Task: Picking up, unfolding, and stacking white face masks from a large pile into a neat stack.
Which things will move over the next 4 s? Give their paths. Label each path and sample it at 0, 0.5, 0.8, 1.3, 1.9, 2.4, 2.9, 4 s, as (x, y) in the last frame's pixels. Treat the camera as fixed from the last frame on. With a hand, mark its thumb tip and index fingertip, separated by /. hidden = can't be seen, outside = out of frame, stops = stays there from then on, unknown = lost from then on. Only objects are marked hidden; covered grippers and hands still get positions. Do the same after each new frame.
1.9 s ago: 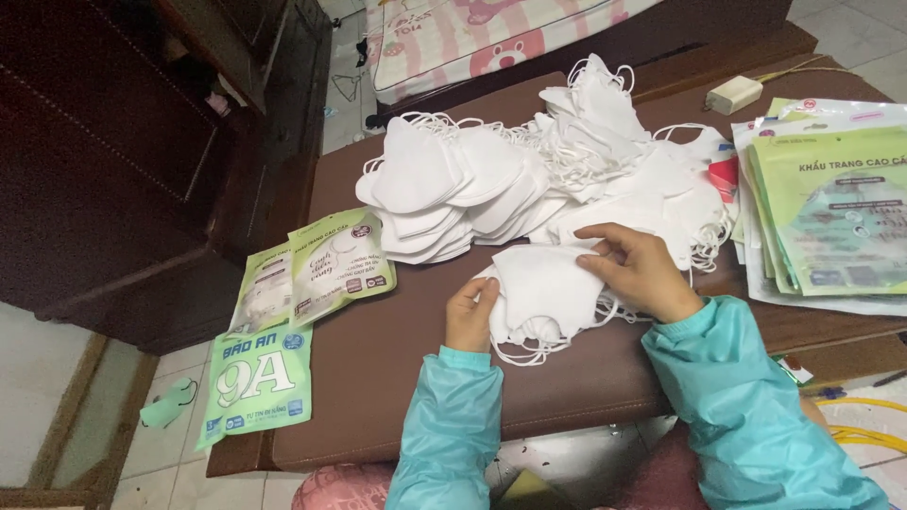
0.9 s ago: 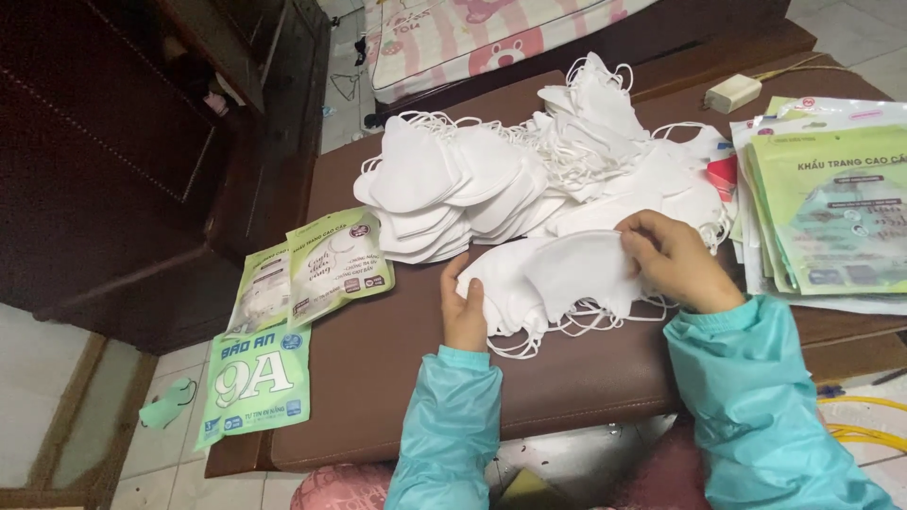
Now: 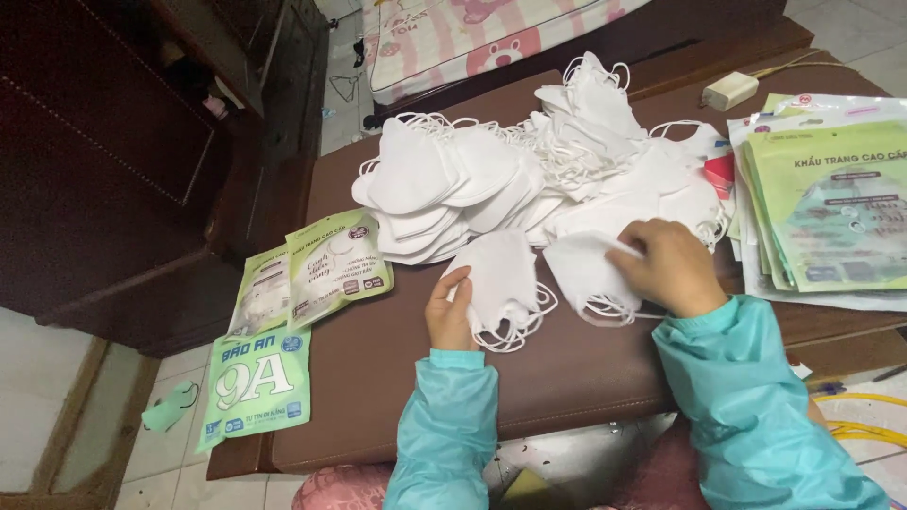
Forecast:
white face mask: (588, 272) (524, 287) (518, 280) (518, 280) hidden hidden hidden hidden
white face mask: hidden hidden (616, 245) (623, 243) (521, 283) (521, 283) hidden hidden
white face mask: hidden hidden hidden hidden (600, 240) (615, 238) (524, 288) hidden
left hand: (470, 282)/(467, 271) (493, 285)/(488, 279) (477, 279)/(476, 278) (483, 282)/(492, 272) (485, 283)/(485, 283) (478, 283)/(481, 268) (493, 278)/(493, 277) (467, 281)/(468, 263)
right hand: (610, 254)/(620, 246) (544, 283)/(553, 242) (636, 253)/(666, 213) (665, 212)/(680, 180) (610, 244)/(617, 212) (660, 210)/(664, 200) (548, 262)/(552, 243) (548, 272)/(557, 247)

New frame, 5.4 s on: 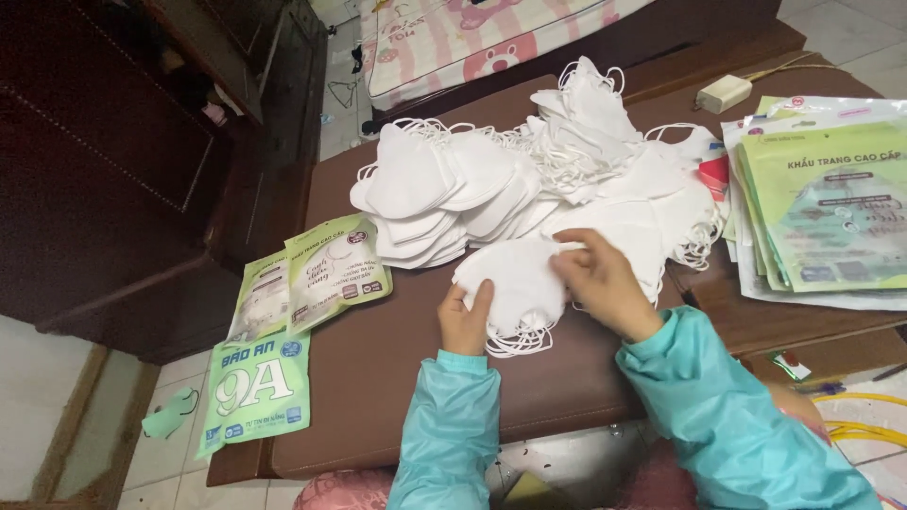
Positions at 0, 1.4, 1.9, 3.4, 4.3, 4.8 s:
white face mask: hidden (594, 254) (538, 268) hidden hidden hidden
white face mask: hidden hidden hidden (611, 243) (605, 239) (521, 282)
left hand: (489, 285)/(483, 275) (481, 281)/(491, 278) (465, 279)/(480, 272) (482, 285)/(468, 268) stops
right hand: (555, 261)/(557, 240) (607, 255)/(613, 228) (571, 261)/(583, 228) (634, 239)/(659, 200) (652, 208)/(656, 204) (559, 266)/(562, 255)

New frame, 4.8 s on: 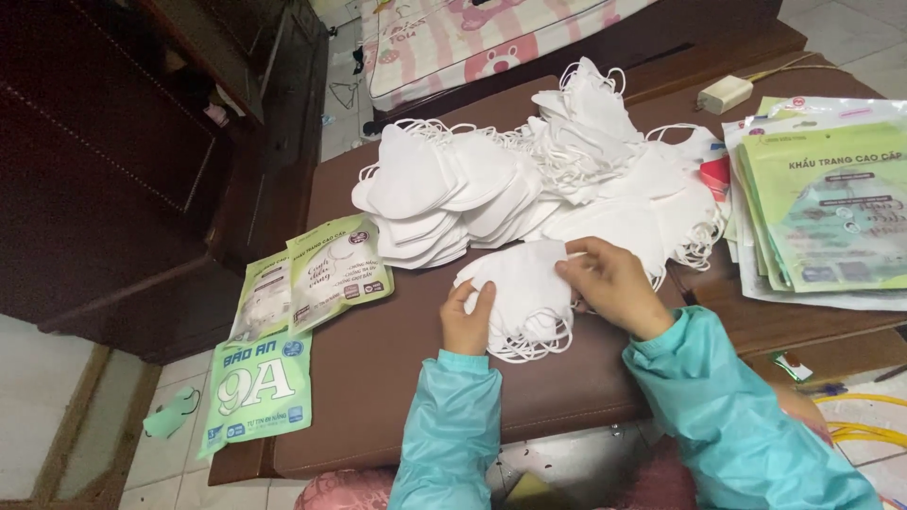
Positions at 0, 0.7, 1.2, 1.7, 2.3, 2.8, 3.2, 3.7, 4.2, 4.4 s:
white face mask: hidden (618, 242) (523, 287) (522, 286) hidden hidden hidden hidden hidden hidden
white face mask: hidden hidden hidden (610, 252) (525, 282) (525, 281) (525, 281) hidden hidden hidden
white face mask: hidden hidden hidden hidden hidden (599, 238) (596, 238) (548, 258) (521, 276) (521, 276)
right hand: (560, 268)/(563, 256) (669, 206)/(666, 201) (564, 268)/(567, 253) (639, 248)/(655, 224) (550, 273)/(554, 245) (638, 237)/(653, 213) (631, 235)/(644, 230) (584, 249)/(588, 237) (620, 240)/(655, 195) (635, 220)/(645, 206)

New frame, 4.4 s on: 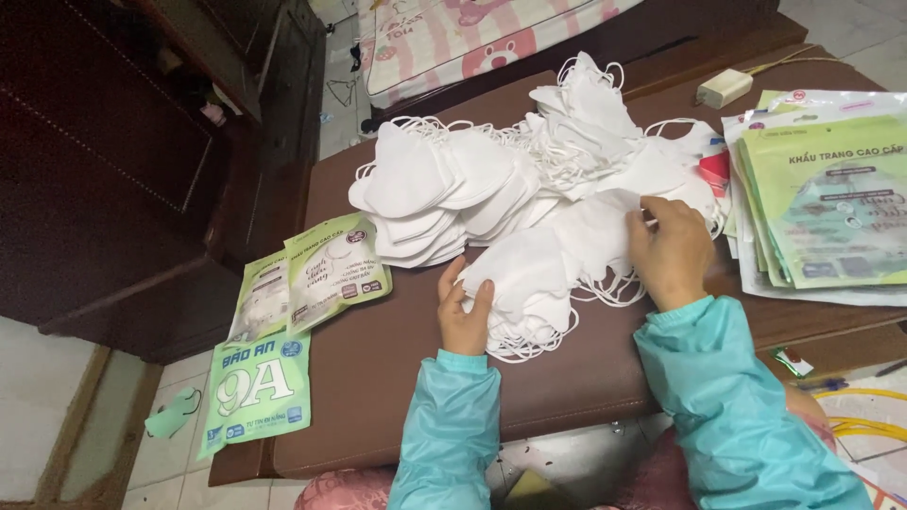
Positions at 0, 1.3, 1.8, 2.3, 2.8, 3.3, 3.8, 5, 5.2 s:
stack of white face masks: (522, 290) (522, 290) (522, 290) (522, 290) (510, 262) (472, 308) (521, 303) (596, 255) (596, 255)
white face mask: (595, 229) (564, 235) (500, 242) (500, 242) hidden hidden hidden hidden hidden
white face mask: hidden hidden (610, 228) (640, 168) (511, 256) (467, 306) (458, 319) (497, 307) (489, 324)
white face mask: hidden hidden hidden hidden hidden hidden hidden (582, 243) (537, 276)
left hand: (490, 284)/(484, 275) (463, 283)/(469, 280) (484, 281)/(477, 278) (490, 261)/(499, 244) (483, 265)/(478, 265) (422, 306)/(416, 292) (423, 310)/(425, 295) (461, 298)/(466, 286) (464, 295)/(472, 286)
right hand: (634, 215)/(643, 201) (620, 213)/(614, 205) (624, 221)/(662, 186) (674, 164)/(686, 178) (540, 229)/(538, 231) (509, 293)/(518, 268) (535, 305)/(560, 254) (612, 240)/(622, 234) (569, 269)/(580, 261)

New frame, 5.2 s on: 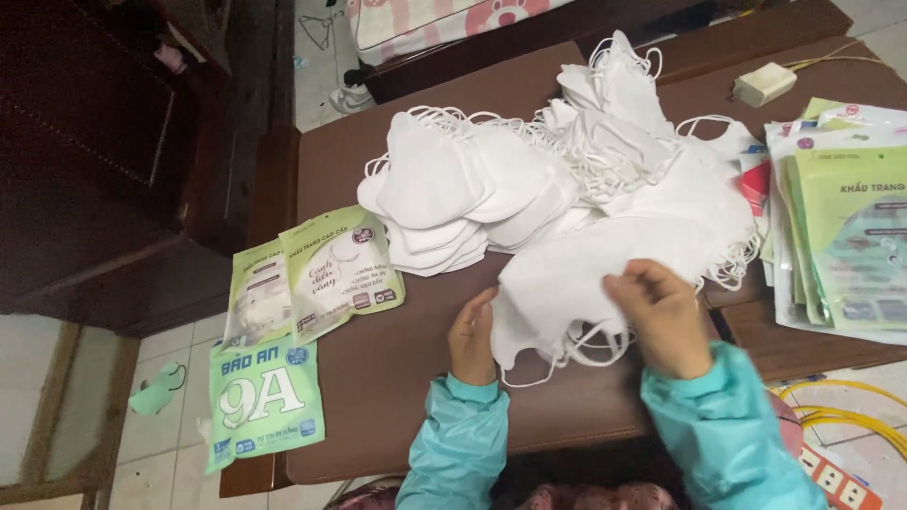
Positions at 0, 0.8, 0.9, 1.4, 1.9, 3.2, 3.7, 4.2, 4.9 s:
white face mask: (564, 283) (514, 312) (510, 313) (517, 314) hidden hidden hidden hidden hidden
white face mask: hidden hidden (613, 251) (615, 251) (522, 313) hidden hidden hidden hidden
white face mask: hidden hidden hidden hidden (638, 252) (531, 323) (531, 316) hidden hidden
white face mask: hidden hidden hidden hidden hidden (645, 252) (631, 257) (537, 305) (531, 324)
left hand: (487, 304)/(493, 291) (485, 311)/(479, 292) (493, 311)/(483, 298) (489, 313)/(493, 301) (492, 315)/(483, 296) (496, 319)/(491, 303) (500, 318)/(499, 304) (488, 317)/(497, 310) (489, 316)/(497, 314)
right hand: (605, 282)/(616, 273) (550, 319)/(562, 295) (539, 329)/(547, 298) (652, 262)/(679, 229) (572, 306)/(581, 274) (568, 308)/(575, 280) (673, 260)/(690, 236) (571, 311)/(578, 273) (569, 318)/(574, 285)

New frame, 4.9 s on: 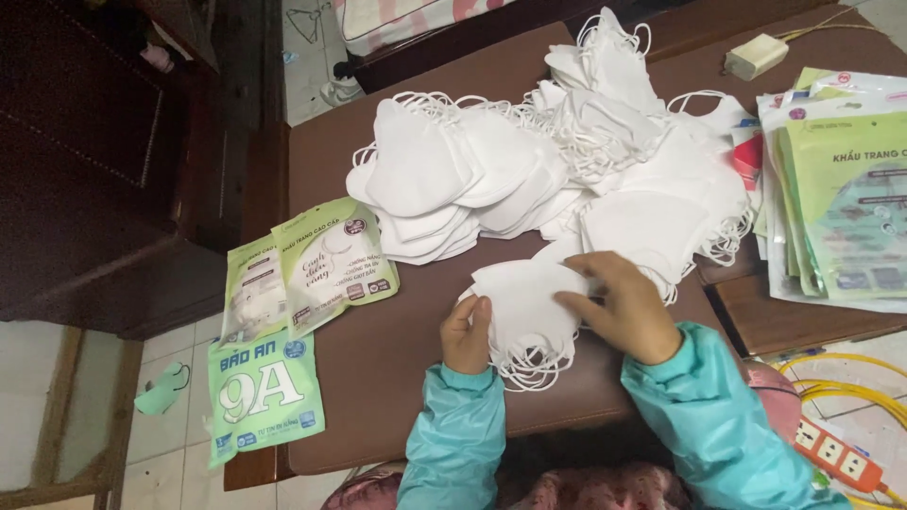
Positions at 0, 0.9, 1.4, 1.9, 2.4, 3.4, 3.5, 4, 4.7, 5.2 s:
white face mask: (638, 227) (527, 306) hidden hidden hidden hidden hidden hidden hidden hidden
white face mask: hidden (635, 232) (547, 303) (523, 304) (523, 304) (523, 304) (523, 304) hidden hidden hidden
white face mask: hidden hidden (635, 229) (635, 229) (639, 229) (644, 238) (630, 233) (526, 308) (526, 308) hidden
white face mask: hidden hidden hidden hidden hidden hidden hidden (636, 226) (652, 236) (536, 314)
left hand: (483, 299)/(491, 297) (469, 298)/(481, 296) (475, 301)/(475, 285) (483, 303)/(482, 290) (485, 301)/(490, 292) (487, 302)/(491, 291) (486, 302)/(489, 291) (500, 302)/(494, 293) (487, 302)/(493, 291) (501, 299)/(495, 291)
right hand: (561, 296)/(566, 263) (566, 278)/(558, 272) (590, 271)/(584, 260) (646, 243)/(684, 197) (656, 238)/(689, 200) (708, 218)/(717, 216) (701, 224)/(713, 224) (630, 243)/(635, 231) (687, 228)/(705, 220) (556, 317)/(563, 257)

